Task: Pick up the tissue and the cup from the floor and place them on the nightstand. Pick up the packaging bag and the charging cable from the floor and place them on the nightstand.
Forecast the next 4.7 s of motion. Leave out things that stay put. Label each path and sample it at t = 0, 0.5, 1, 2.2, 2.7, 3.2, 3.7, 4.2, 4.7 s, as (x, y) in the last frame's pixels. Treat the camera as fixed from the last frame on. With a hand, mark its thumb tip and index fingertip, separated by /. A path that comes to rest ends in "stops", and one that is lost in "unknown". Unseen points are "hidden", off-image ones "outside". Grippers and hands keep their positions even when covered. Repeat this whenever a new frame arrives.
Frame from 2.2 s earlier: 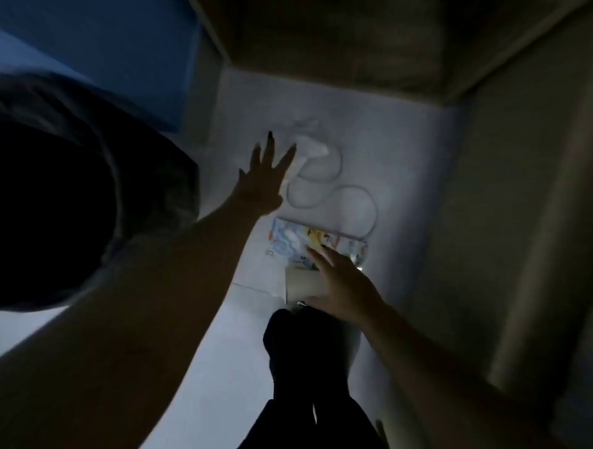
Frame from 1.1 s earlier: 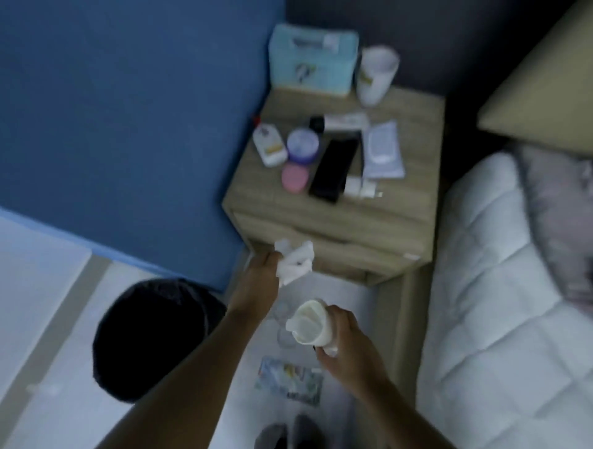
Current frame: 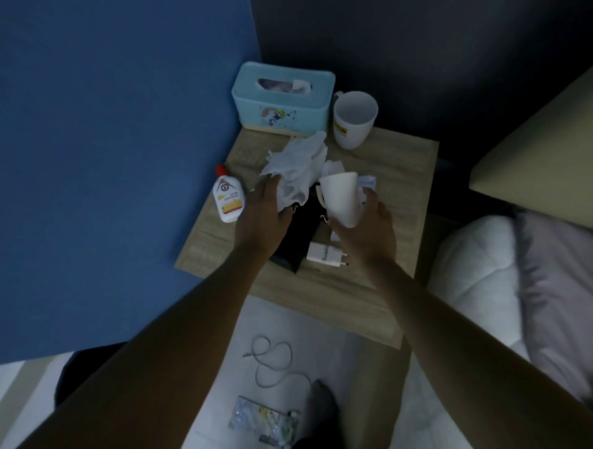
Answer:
colorful scissors packaging bag: (264, 421) (264, 421) (264, 421) (265, 417) (224, 399) (207, 133) (245, 82) (275, 113) (275, 163)
white charging cable: (274, 366) (274, 366) (274, 366) (269, 384) (264, 406) (350, 60) outside (330, 92) (326, 181)
left hand: (293, 204)/(277, 174) (224, 316)/(222, 279) (228, 439)/(232, 392) (240, 431)/(241, 418) (174, 409)/(193, 378) (178, 150)/(183, 142) (231, 82)/(223, 92) (268, 127)/(256, 126) (272, 185)/(261, 152)
right hand: (330, 217)/(365, 188) (283, 318)/(316, 278) (269, 428)/(290, 385) (290, 418)/(287, 414) (305, 393)/(300, 386) unknown

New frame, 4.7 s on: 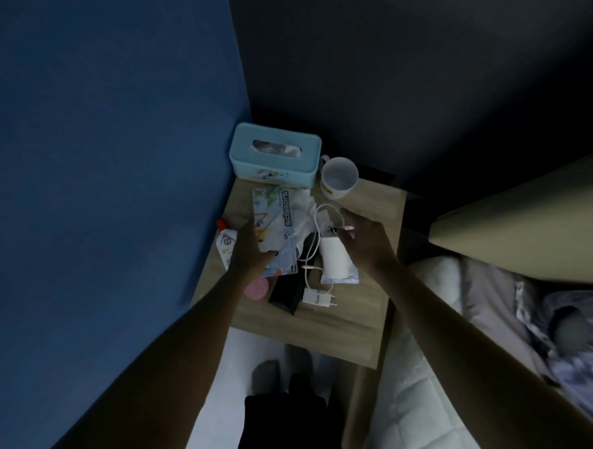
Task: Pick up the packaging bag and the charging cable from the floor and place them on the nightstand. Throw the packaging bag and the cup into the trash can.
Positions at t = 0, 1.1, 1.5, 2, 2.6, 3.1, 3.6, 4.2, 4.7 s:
white paper cup: (335, 256) (335, 256) (335, 256) (335, 256) (334, 250) (336, 253) (313, 296) outside (124, 410)
colorful scissors packaging bag: (275, 231) (285, 276) (306, 291) (306, 291) (283, 229) (275, 235) (260, 303) outside outside
white charging cable: (317, 239) (310, 253) stops
left hand: (275, 252)/(262, 220) (267, 299)/(265, 307) (341, 361)/(337, 366) (327, 328)/(325, 331) (298, 236)/(259, 229) (296, 245)/(243, 243) (298, 311)/(217, 315) outside (126, 428)/outside
right hand: (338, 229)/(336, 210) (349, 267)/(353, 279) (372, 324)/(385, 337) (362, 300)/(371, 305) (327, 259)/(334, 235) (332, 265)/(337, 250) (314, 315)/(318, 287) outside (129, 430)/(130, 417)

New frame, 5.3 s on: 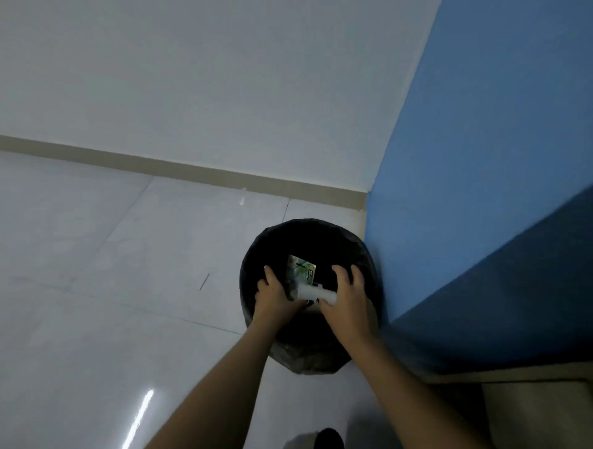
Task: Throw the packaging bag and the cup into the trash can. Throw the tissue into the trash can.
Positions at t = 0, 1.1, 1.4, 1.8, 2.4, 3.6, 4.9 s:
crumpled white tissue: hidden outside outside outside outside (320, 297) (304, 302)
white paper cup: (316, 295) (296, 309) (296, 309) (296, 309) (296, 309) (296, 309) hidden
left hand: (310, 300)/(262, 266) outside outside outside outside (250, 263)/(247, 250) (268, 284)/(256, 262)
right hand: (319, 298)/(332, 267) outside outside outside unknown

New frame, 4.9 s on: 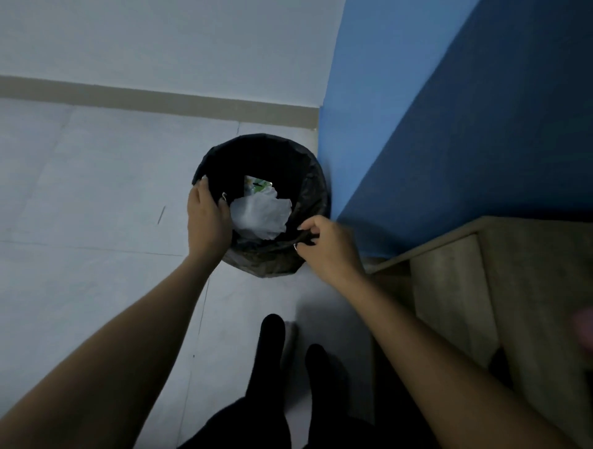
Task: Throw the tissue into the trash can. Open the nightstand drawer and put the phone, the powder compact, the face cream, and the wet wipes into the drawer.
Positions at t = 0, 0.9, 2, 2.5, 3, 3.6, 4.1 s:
wooden nightstand drawer: (456, 305) (456, 305) (403, 357) (379, 370) (389, 368) (387, 375) (387, 375)
left hand: (220, 198)/(204, 178) outside/(464, 379) (477, 367)/(469, 294) (409, 356)/(408, 292) (416, 352)/(412, 290) (384, 252)/(358, 214) (376, 255)/(364, 227)
right hand: (298, 244)/(300, 228) outside outside outside outside outside outside

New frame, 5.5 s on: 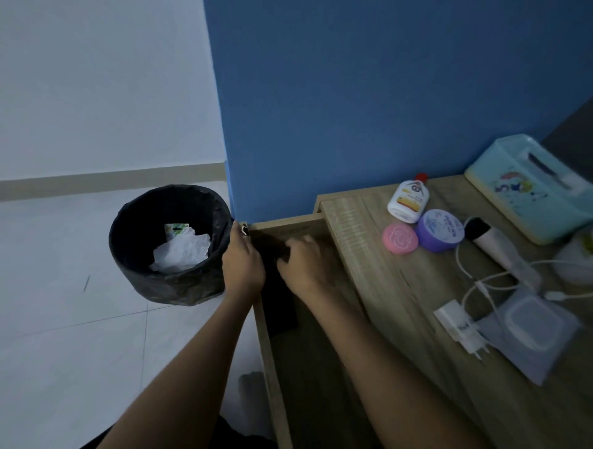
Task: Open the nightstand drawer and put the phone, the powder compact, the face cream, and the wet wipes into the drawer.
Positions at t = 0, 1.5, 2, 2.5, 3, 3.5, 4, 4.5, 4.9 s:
pink round powder compact: (400, 238) (300, 230) (294, 262) (295, 262) stops
purple face cream jar: (439, 231) (439, 231) (439, 231) (439, 231) (439, 231) (440, 231) (387, 212) (309, 287) (307, 294)
right hand: (281, 253)/(287, 241) (285, 236)/(314, 206) (286, 270)/(302, 245) (291, 274)/(299, 256) (317, 217)/(324, 204) (414, 239)/(458, 207) (363, 220)/(401, 179) (302, 304)/(326, 274) (298, 311)/(315, 278)

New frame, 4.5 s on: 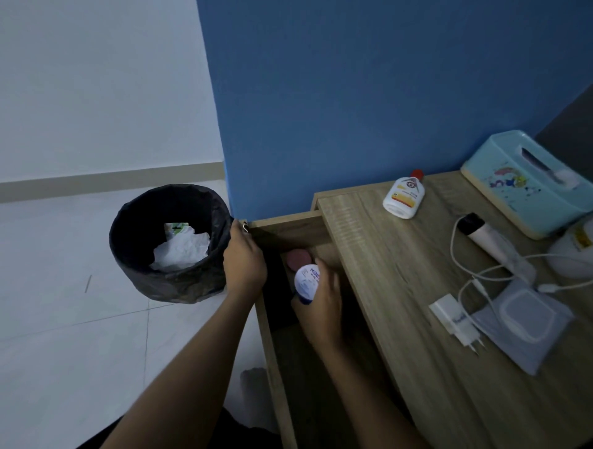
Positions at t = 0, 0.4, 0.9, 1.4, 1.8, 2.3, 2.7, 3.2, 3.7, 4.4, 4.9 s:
pale lavender wet wipes pack: (524, 322) (524, 322) (524, 322) (524, 322) (511, 312) (519, 315) (518, 317) (314, 335) (292, 355) (304, 376) (304, 376)
left hand: (243, 232)/(237, 219) (244, 231)/(237, 218) (244, 230)/(239, 218) (254, 241)/(248, 247) (262, 263)/(247, 256) (263, 266)/(244, 252) (262, 267)/(240, 249) (260, 267)/(239, 252) (261, 263)/(241, 253) stops
right hand: (301, 299)/(325, 269) (298, 306)/(314, 274) (292, 301)/(315, 266) (371, 265)/(373, 242) (523, 296)/(555, 296) (498, 308)/(533, 309) (501, 307)/(541, 310) (301, 362)/(325, 307) (275, 394)/(300, 366) (374, 297)/(374, 273) (390, 294)/(389, 272)

